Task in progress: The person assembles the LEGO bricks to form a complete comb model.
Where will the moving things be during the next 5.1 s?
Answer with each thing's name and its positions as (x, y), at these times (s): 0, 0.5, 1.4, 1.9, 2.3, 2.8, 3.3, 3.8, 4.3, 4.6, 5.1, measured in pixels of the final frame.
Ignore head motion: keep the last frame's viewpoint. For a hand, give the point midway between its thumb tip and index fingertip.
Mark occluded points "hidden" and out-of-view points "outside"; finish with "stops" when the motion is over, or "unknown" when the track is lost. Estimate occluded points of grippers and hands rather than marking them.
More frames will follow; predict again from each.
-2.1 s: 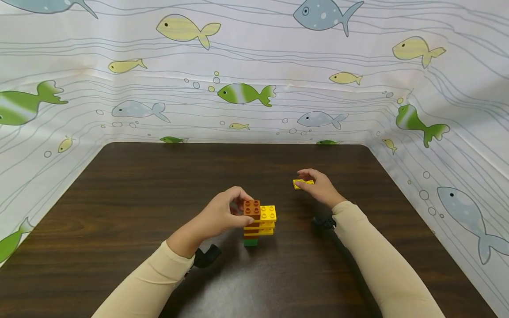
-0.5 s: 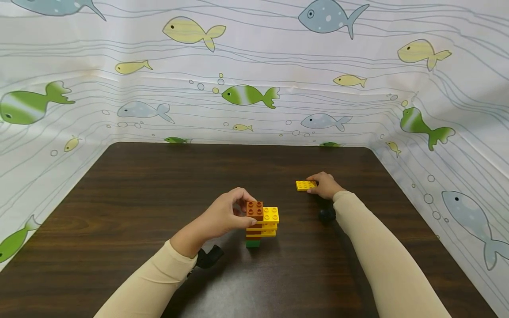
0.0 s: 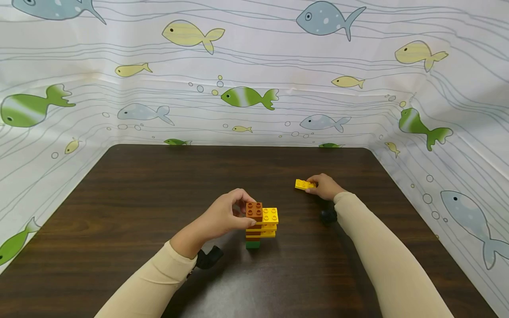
flat yellow LEGO plate: (305, 185) (298, 181) (282, 181) (276, 188) (269, 195) (264, 203) stops
right hand: (304, 186) (297, 184) (279, 184) (272, 192) (266, 201) (261, 208) (260, 209) stops

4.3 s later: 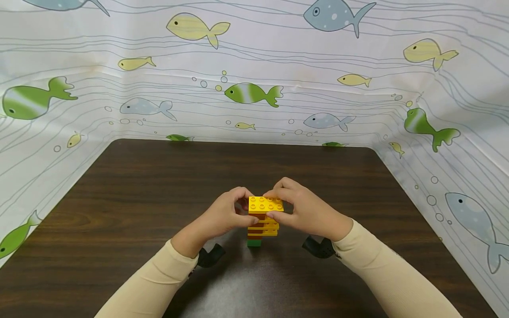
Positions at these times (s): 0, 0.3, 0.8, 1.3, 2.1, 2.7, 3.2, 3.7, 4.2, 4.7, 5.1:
flat yellow LEGO plate: (266, 205) (266, 205) (266, 205) (265, 205) (265, 205) (265, 205) (265, 205) (265, 206) (265, 206) (266, 203) (265, 192)
left hand: (251, 215) (252, 213) (251, 209) (250, 210) (251, 209) (243, 208) (242, 216) (245, 221) (247, 225) (248, 223) (247, 217)
right hand: (263, 210) (264, 211) (264, 212) (263, 212) (264, 210) (275, 208) (273, 216) (268, 225) (267, 225) (267, 224) (267, 218)

